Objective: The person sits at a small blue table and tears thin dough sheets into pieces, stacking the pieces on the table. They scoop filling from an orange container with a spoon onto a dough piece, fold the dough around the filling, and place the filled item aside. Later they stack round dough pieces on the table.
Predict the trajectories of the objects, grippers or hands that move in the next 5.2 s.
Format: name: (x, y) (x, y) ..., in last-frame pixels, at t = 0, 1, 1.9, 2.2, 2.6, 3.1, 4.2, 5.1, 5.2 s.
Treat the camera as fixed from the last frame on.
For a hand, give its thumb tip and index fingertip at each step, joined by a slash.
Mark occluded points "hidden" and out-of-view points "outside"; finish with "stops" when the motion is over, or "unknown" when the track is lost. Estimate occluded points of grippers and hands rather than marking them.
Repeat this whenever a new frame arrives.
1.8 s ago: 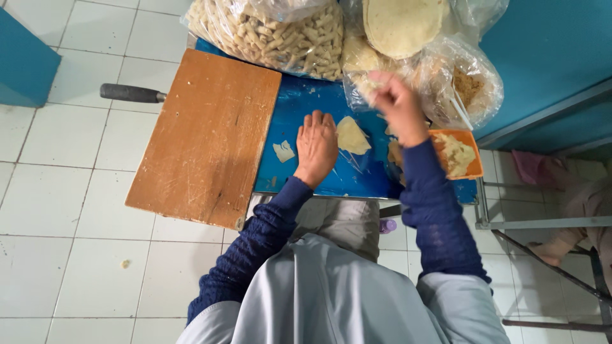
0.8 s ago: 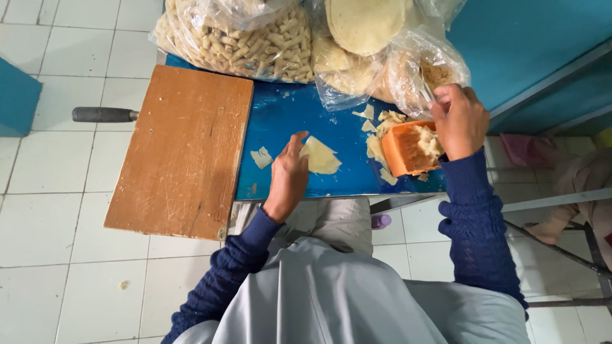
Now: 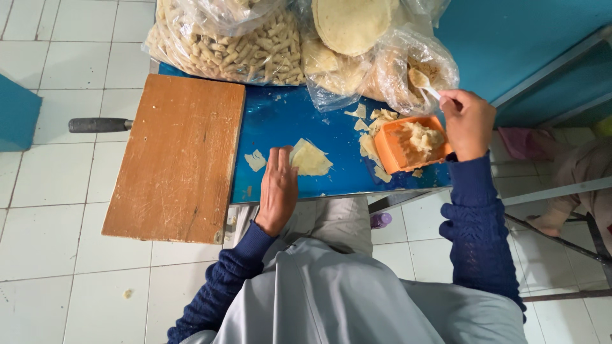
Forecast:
white plastic spoon: (427, 87) (327, 166) (424, 88) stops
left hand: (294, 169)/(291, 147) (300, 164)/(298, 144) (302, 167)/(303, 156) (306, 170)/(306, 158) (311, 178)/(308, 160) (305, 164)/(305, 161) (307, 157)/(305, 154) (309, 161)/(306, 154) (309, 162)/(306, 154)
right hand: (443, 98)/(441, 90) (351, 176)/(340, 165) (387, 140)/(379, 132) (336, 167)/(337, 158) (329, 165)/(322, 159) (321, 158)/(321, 154) (317, 155)/(316, 151) (322, 155)/(321, 146) (321, 157)/(320, 146)

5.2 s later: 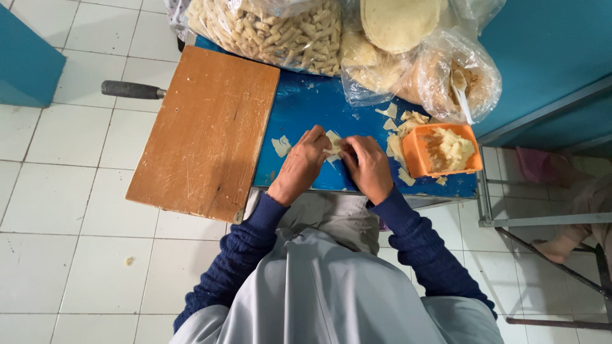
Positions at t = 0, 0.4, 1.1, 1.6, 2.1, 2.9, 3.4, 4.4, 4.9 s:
white plastic spoon: (462, 96) (462, 96) (462, 96) (462, 96) (462, 93) (462, 91) (457, 100) (341, 161) (340, 166)
thin pale yellow dough piece: (333, 144) (334, 141) (333, 135) (358, 94) hidden hidden hidden hidden hidden
left hand: (329, 155)/(328, 147) (329, 149)/(328, 144) (321, 171)/(331, 150) (319, 173)/(333, 152) (321, 152)/(316, 147) (331, 147)/(327, 143) (318, 156)/(324, 143) (313, 160)/(313, 139) (315, 160)/(319, 141)
right hand: (342, 152)/(343, 141) (349, 160)/(335, 146) (351, 136)/(331, 116) (358, 92)/(354, 84) unknown

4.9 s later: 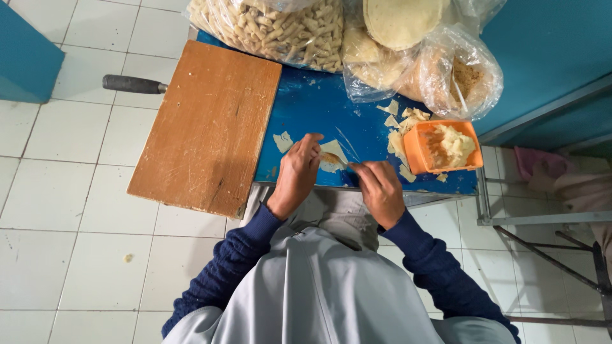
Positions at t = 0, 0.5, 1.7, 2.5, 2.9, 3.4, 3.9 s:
white plastic spoon: (341, 162) (454, 94) (459, 99) stops
thin translucent dough piece: (331, 157) (333, 157) (331, 152) (330, 152) (332, 148) (334, 146) (336, 138)
left hand: (316, 156)/(320, 138) (324, 166)/(325, 148) (327, 172)/(327, 156) (326, 157)/(323, 153) (323, 150)/(324, 148) (325, 147)/(326, 145) (325, 150)/(332, 134)
right hand: (366, 172)/(356, 160) (468, 89)/(465, 81) (336, 164)/(336, 151) (333, 156)/(335, 153) (336, 151)/(336, 149) (343, 154)/(337, 143) (347, 150)/(339, 131)

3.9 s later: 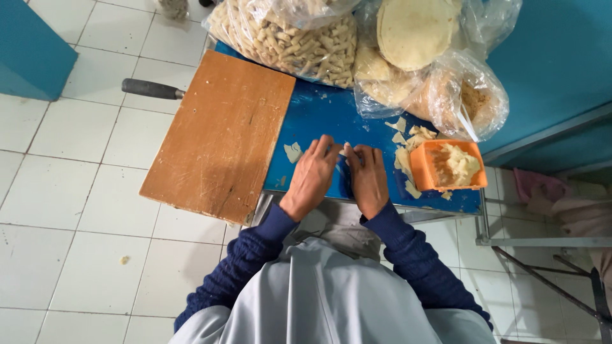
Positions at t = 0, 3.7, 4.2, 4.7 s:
open clear bag of small dough rolls: (306, 10) hidden outside outside

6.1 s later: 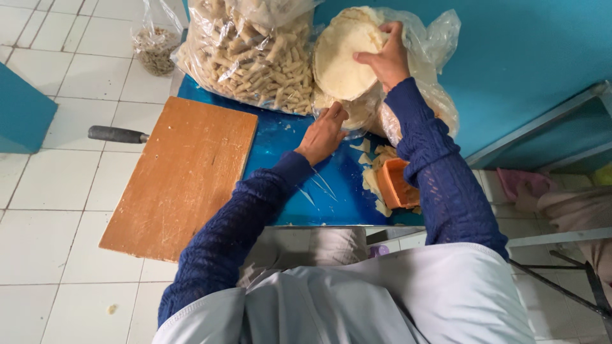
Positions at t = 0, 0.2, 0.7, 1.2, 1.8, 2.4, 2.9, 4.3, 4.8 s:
stack of round dough sheets: (348, 56) (375, 54) (317, 185) (316, 185) (316, 185) (316, 185) (320, 182) (350, 127) (350, 108)
small stack of cut dough wedges: hidden hidden hidden hidden hidden (317, 151) (220, 181) (211, 178) (211, 178)
clear plastic bag for dough sheets: (348, 112) (351, 115) (347, 101) (346, 94) (344, 94) (340, 104) (340, 104) (346, 88) (350, 93)
left hand: (348, 135)/(349, 117) (340, 115)/(345, 106) (337, 93)/(332, 77) (329, 95)/(332, 90) (321, 91)/(321, 88) (320, 140)/(307, 127) (234, 167)/(224, 159) (318, 113)/(348, 87) (331, 111)/(363, 94)
right hand: (351, 51)/(381, 16) (385, 63)/(413, 14) (336, 161)/(344, 129) (325, 85)/(338, 95) (315, 92)/(333, 82) (324, 147)/(335, 119) (332, 170)/(351, 146) (356, 120)/(367, 106) (355, 103)/(369, 89)

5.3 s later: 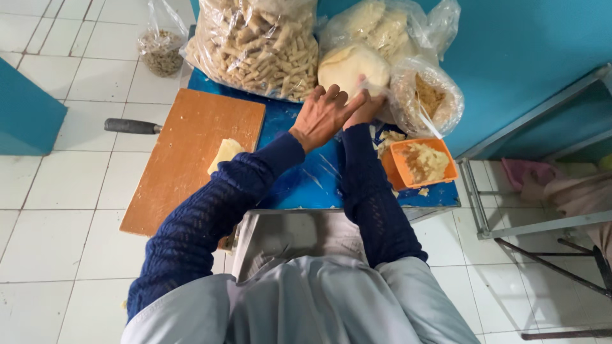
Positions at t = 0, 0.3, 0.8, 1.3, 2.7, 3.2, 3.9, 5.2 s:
small stack of cut dough wedges: (226, 156) (226, 156) (226, 156) (226, 156) (234, 165) (300, 169) (293, 173) (291, 172)
left hand: (341, 111)/(359, 91) (331, 115)/(355, 90) (343, 123)/(371, 88) (349, 89)/(374, 61) (240, 176)/(222, 154) (306, 167)/(304, 156) (299, 172)/(293, 160) (302, 177)/(311, 165)
right hand: (365, 57)/(367, 53) (339, 69)/(352, 48) (350, 133)/(377, 111) (358, 65)/(375, 57) (366, 87)/(362, 84) (336, 160)/(326, 148) (327, 170)/(318, 166) (318, 176)/(317, 171)

